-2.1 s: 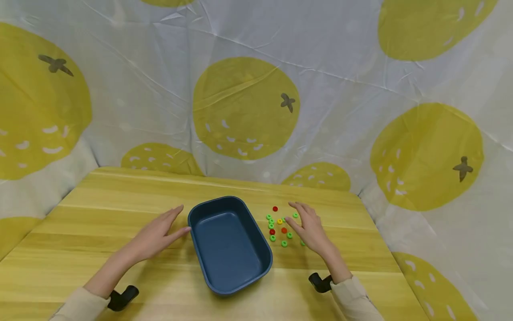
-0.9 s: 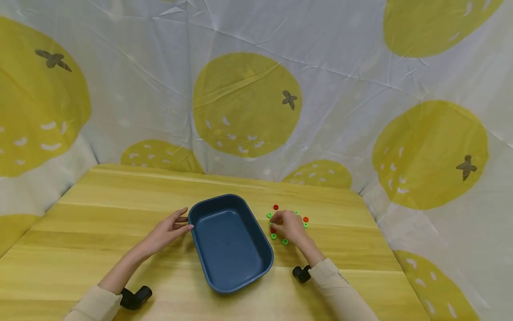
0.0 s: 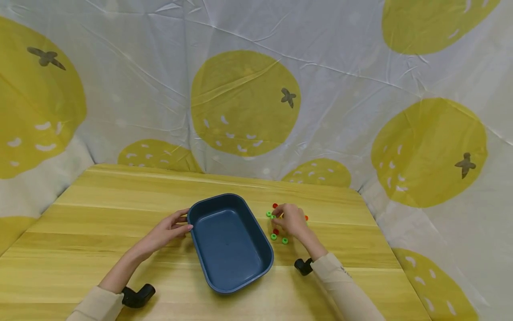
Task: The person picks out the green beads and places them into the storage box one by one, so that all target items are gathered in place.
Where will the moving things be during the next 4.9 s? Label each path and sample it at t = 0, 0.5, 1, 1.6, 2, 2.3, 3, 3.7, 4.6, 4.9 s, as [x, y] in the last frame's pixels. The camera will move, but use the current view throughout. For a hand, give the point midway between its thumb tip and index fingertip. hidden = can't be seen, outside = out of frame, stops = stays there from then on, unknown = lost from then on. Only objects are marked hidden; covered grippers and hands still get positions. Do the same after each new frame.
green ring bead: [273, 217] [260, 196] [225, 195] [206, 215] [204, 222] stops
right hand: [266, 219] [252, 199] [218, 197] [198, 217] [196, 224] [197, 220] [224, 201] [258, 208] [265, 220] [265, 220]

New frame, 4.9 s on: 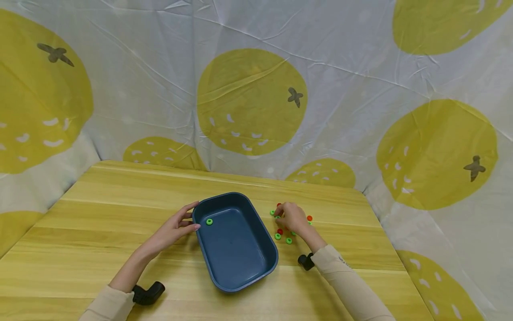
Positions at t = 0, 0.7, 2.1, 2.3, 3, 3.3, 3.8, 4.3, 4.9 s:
green ring bead: [277, 216] [272, 205] [218, 208] [216, 212] [217, 217] stops
right hand: [269, 220] [264, 207] [209, 209] [208, 213] [208, 219] [208, 218] [216, 204] [246, 193] [267, 206]

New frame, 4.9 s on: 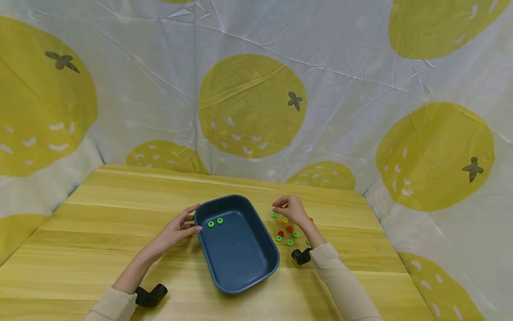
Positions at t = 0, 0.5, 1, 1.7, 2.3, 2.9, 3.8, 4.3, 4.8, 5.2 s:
green ring bead: [273, 215] [273, 215] [273, 215] [273, 213] [269, 195] [241, 189] [224, 210] [225, 217] stops
right hand: [268, 208] [270, 214] [268, 217] [268, 215] [263, 197] [235, 192] [218, 211] [218, 219] stops

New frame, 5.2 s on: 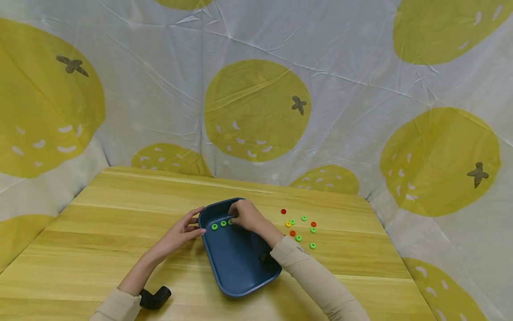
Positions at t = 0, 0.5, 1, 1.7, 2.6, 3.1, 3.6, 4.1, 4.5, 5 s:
green ring bead: [293, 223] [293, 223] [293, 223] [293, 223] [292, 221] [292, 221] [288, 210] [272, 198] [257, 198] [241, 200]
right hand: [223, 218] [227, 208] [244, 197] [275, 207] [287, 222] [286, 223] [281, 211] [264, 199] [250, 199] [234, 202]

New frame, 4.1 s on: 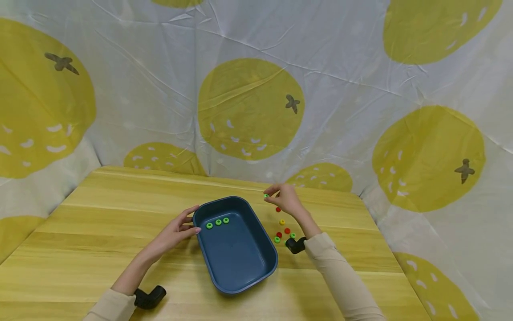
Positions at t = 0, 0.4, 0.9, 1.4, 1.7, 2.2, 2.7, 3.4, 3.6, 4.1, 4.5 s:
green ring bead: [266, 196] [252, 196] [235, 198] [222, 209] [217, 215] [210, 230] stops
right hand: [259, 198] [245, 197] [228, 200] [214, 210] [209, 217] [203, 232] [203, 235] [210, 217] [214, 212] [229, 202] [247, 200]

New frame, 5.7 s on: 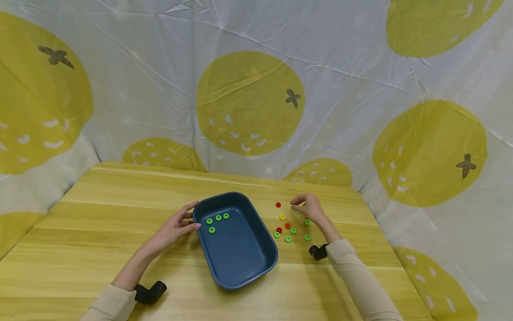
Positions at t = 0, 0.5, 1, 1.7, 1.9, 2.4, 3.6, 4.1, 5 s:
green ring bead: [297, 211] [297, 211] [298, 210] [296, 206] [293, 203] [284, 195] [251, 182] [235, 186] [220, 218]
right hand: [286, 206] [292, 208] [292, 211] [289, 206] [287, 203] [278, 196] [243, 183] [227, 188] [212, 220]

